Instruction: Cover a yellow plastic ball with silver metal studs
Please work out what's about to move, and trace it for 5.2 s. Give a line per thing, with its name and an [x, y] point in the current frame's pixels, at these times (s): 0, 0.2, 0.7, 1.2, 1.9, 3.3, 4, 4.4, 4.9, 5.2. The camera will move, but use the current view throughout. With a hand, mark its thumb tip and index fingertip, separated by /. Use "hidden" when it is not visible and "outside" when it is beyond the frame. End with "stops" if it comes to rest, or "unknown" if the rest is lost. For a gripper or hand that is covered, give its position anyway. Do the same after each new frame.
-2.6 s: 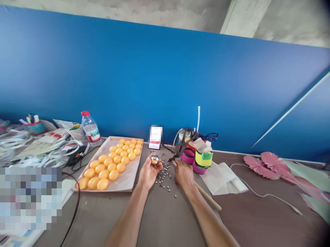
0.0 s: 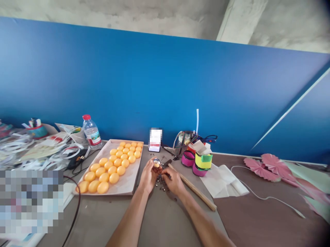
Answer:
left hand: [154, 161]/[155, 156] [154, 161]/[155, 156] [156, 161]/[157, 157] [160, 163]/[160, 160] stops
right hand: [164, 176]/[161, 176] [164, 176]/[160, 175] [166, 171]/[164, 168] [167, 168]/[167, 167] [166, 169]/[165, 170] [170, 167]/[169, 166] [169, 174]/[166, 174] [166, 175]/[165, 176] [169, 171]/[165, 173] [170, 166]/[170, 168]

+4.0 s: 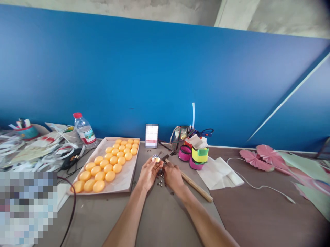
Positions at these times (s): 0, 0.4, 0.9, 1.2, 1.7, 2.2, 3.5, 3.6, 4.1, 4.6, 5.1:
left hand: [156, 160]/[158, 159] [156, 160]/[157, 159] [155, 160]/[157, 158] [156, 160]/[157, 158] [156, 160]/[157, 157] [158, 161]/[160, 157] [160, 164]/[160, 158] [159, 162]/[159, 158] [154, 159]/[154, 154] stops
right hand: [166, 169]/[163, 170] [163, 171]/[162, 171] [165, 167]/[162, 169] [166, 161]/[166, 163] [164, 163]/[164, 163] [163, 163]/[162, 164] [164, 163]/[165, 165] [165, 162]/[165, 163] [164, 172]/[163, 171] stops

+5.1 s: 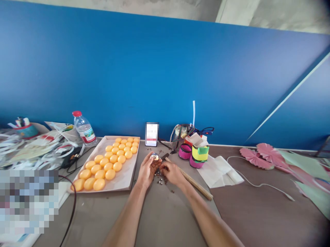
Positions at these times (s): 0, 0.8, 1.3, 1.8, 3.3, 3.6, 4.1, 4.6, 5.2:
left hand: [154, 157]/[153, 152] [158, 159]/[159, 154] [158, 160]/[159, 154] [158, 160]/[159, 155] [153, 157]/[153, 153] [154, 157]/[153, 153] [154, 157]/[155, 154] [158, 158]/[157, 155] [158, 159]/[158, 156]
right hand: [163, 169]/[160, 170] [164, 162]/[164, 162] [165, 162]/[166, 163] [164, 162]/[165, 163] [163, 172]/[161, 175] [165, 165]/[165, 165] [163, 162]/[164, 161] [163, 162]/[162, 162] [163, 162]/[162, 163]

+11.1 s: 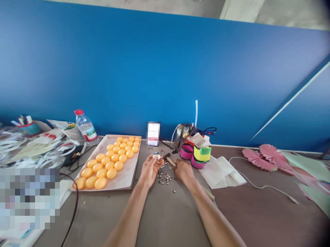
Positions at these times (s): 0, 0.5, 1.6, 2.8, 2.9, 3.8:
yellow ball with silver studs: [157, 156] [152, 155] [152, 155] [149, 155] [149, 155] [152, 155]
hammer with wooden handle: [188, 176] [184, 168] [175, 166] [182, 168] [183, 168] [190, 175]
left hand: [157, 157]/[157, 156] [150, 155]/[153, 155] [149, 155]/[150, 150] [146, 154]/[149, 150] [146, 153]/[149, 150] [150, 156]/[152, 155]
right hand: [176, 166]/[175, 166] [175, 156]/[173, 160] [169, 160]/[168, 166] [175, 158]/[173, 159] [177, 159]/[175, 159] [169, 164]/[167, 160]

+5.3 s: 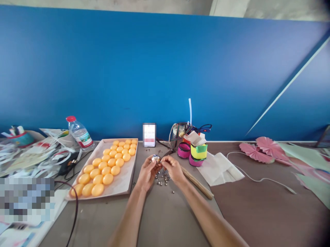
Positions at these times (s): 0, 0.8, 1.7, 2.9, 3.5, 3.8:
right hand: [163, 162]/[163, 163] [162, 163]/[163, 164] [166, 160]/[164, 160] [168, 167]/[166, 168] [164, 161]/[165, 162] [162, 163]/[164, 162]

